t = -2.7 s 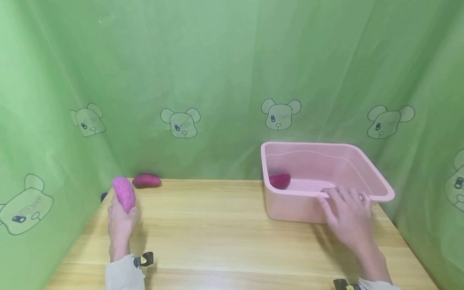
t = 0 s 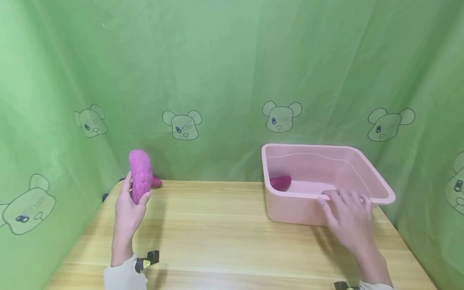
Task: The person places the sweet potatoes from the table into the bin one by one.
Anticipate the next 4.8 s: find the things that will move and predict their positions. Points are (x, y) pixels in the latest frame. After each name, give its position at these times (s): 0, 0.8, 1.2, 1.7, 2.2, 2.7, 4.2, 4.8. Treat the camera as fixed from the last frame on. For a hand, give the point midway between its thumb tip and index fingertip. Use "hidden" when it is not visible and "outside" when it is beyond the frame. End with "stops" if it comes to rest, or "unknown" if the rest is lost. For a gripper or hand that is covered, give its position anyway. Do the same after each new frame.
large bright purple sweet potato: (141, 175) (152, 172) (160, 172) (163, 171) (167, 171) (170, 171) (181, 172) (186, 173)
left hand: (151, 181) (162, 178) (170, 179) (173, 178) (177, 178) (180, 178) (190, 179) (195, 180)

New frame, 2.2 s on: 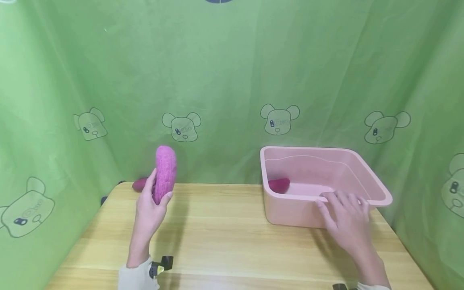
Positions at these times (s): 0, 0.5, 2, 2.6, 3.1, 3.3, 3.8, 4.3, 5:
large bright purple sweet potato: (166, 173) (169, 173) (180, 174) (185, 175) (188, 175) (191, 176) (193, 177) (194, 177) (199, 178)
left hand: (176, 180) (179, 180) (189, 181) (193, 182) (197, 183) (199, 183) unknown

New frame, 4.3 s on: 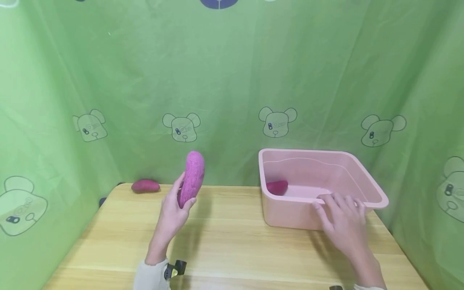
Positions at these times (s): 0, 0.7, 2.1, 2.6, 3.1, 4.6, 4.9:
large bright purple sweet potato: (193, 178) (198, 179) (213, 177) (218, 177) (223, 176) (238, 176) (243, 176)
left hand: (201, 185) (205, 186) (222, 185) (227, 184) (231, 184) (246, 184) (250, 184)

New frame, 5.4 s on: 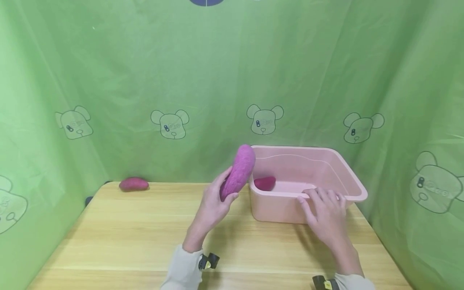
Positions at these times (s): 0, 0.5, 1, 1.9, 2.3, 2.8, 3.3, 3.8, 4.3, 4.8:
large bright purple sweet potato: (240, 172) (246, 172) (253, 171) (262, 170) (265, 169) (268, 168) (272, 169) (278, 170) (277, 179) (274, 184)
left hand: (246, 180) (252, 179) (257, 177) (269, 174) (270, 175) (274, 174) (278, 178) (282, 177) stops

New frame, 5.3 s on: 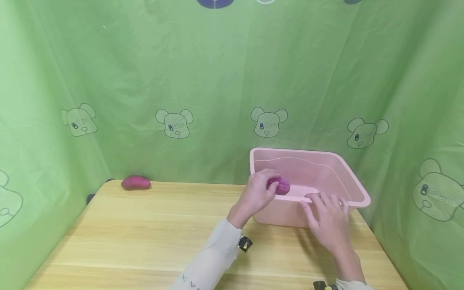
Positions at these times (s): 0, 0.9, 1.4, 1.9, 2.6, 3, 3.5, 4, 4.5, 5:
left hand: (289, 178) (286, 180) (280, 180) (271, 179) (253, 179) (244, 178) (236, 178) (225, 176) (212, 174) (202, 172)

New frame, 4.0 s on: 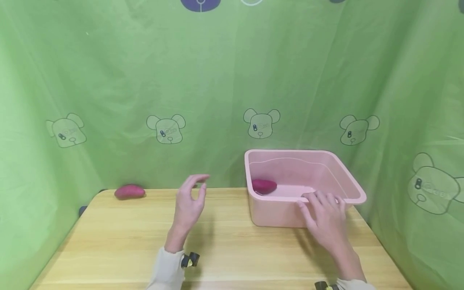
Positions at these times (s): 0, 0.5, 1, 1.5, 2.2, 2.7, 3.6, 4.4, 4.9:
left hand: (220, 180) (207, 178) (196, 177) (185, 176) (179, 180) (174, 182) (162, 182) (154, 181) (151, 183)

